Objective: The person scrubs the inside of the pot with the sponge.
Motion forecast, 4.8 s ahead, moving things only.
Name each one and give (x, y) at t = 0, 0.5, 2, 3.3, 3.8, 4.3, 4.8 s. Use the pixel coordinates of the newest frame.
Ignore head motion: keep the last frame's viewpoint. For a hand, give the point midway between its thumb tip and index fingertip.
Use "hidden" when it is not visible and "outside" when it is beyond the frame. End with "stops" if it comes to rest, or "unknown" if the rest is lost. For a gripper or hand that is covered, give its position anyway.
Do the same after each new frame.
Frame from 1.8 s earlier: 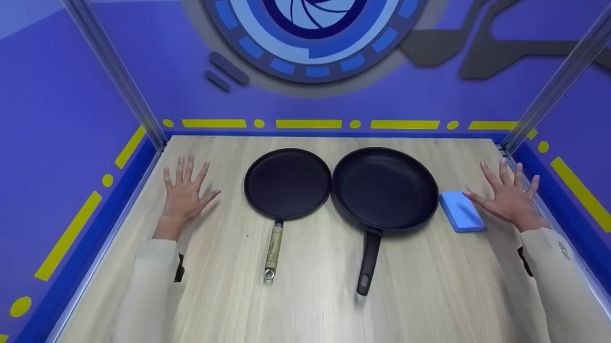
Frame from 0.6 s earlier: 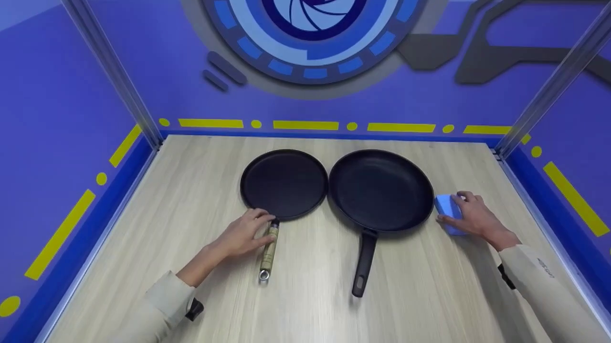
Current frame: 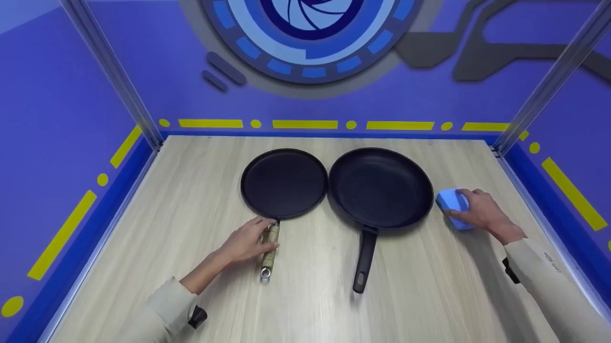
blue sponge: (457, 208) (427, 172) (296, 199) (279, 202) (279, 202) (279, 201) (273, 200)
right hand: (455, 205) (427, 174) (302, 206) (286, 208) (287, 208) (287, 208) (280, 207)

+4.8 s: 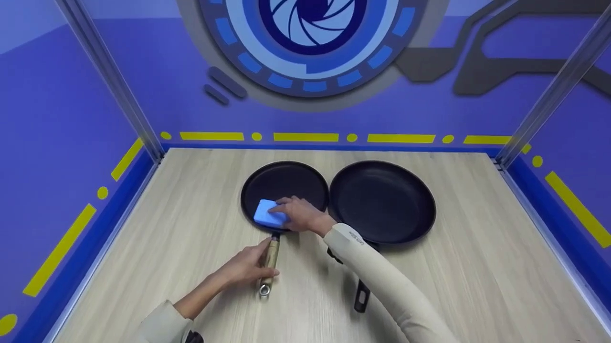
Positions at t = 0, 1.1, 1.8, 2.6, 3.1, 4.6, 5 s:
blue sponge: (273, 214) (259, 198) (272, 178) (268, 209) (271, 210) (280, 215) (263, 205)
right hand: (280, 221) (265, 204) (278, 184) (269, 218) (274, 212) (284, 218) (268, 208)

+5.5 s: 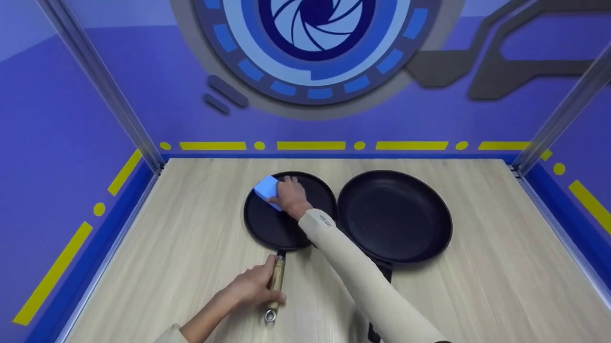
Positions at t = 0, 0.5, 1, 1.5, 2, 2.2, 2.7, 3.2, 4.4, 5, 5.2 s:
blue sponge: (270, 191) (298, 192) (291, 229) (295, 226) (298, 199) (298, 193) (305, 198) (305, 214) (274, 220) (308, 190) (309, 194)
right hand: (279, 196) (305, 199) (298, 230) (301, 227) (306, 201) (307, 194) (315, 205) (309, 223) (283, 231) (313, 200) (315, 203)

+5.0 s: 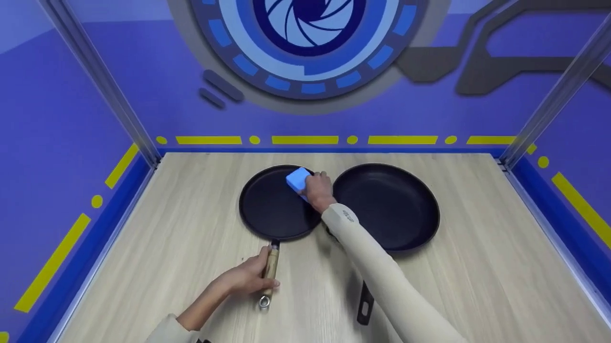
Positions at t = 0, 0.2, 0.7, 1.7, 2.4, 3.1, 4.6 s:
blue sponge: (302, 183) (303, 186) (296, 209) (294, 191) (294, 212) (298, 203) (269, 206)
right hand: (307, 192) (308, 196) (301, 220) (302, 201) (301, 221) (307, 211) (275, 209)

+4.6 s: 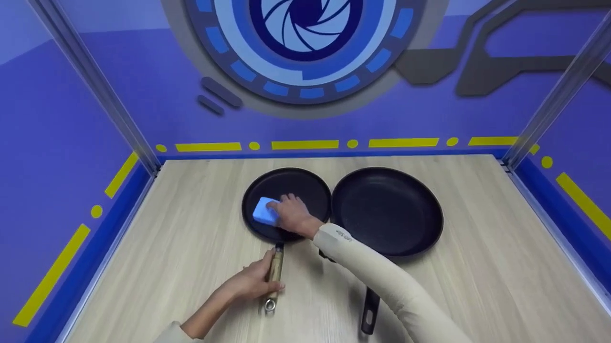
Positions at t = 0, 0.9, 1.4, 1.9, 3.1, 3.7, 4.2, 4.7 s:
blue sponge: (270, 212) (293, 208) (275, 221) (265, 199) (287, 215) (260, 209) (287, 183) (296, 191)
right hand: (276, 216) (299, 215) (281, 223) (271, 206) (292, 228) (261, 218) (287, 192) (295, 197)

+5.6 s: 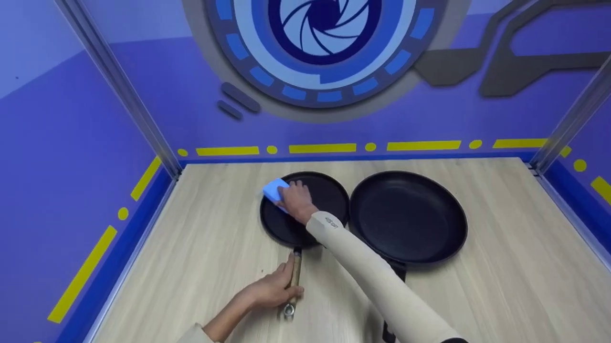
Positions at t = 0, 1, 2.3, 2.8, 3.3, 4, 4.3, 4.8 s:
blue sponge: (279, 193) (322, 207) (294, 216) (370, 187) (397, 203) (390, 219) (384, 203) (383, 210)
left hand: (301, 272) (301, 272) (301, 271) (293, 257) (361, 283) (402, 299) stops
right hand: (281, 202) (322, 218) (297, 217) (378, 191) (404, 207) (396, 221) (385, 208) (380, 214)

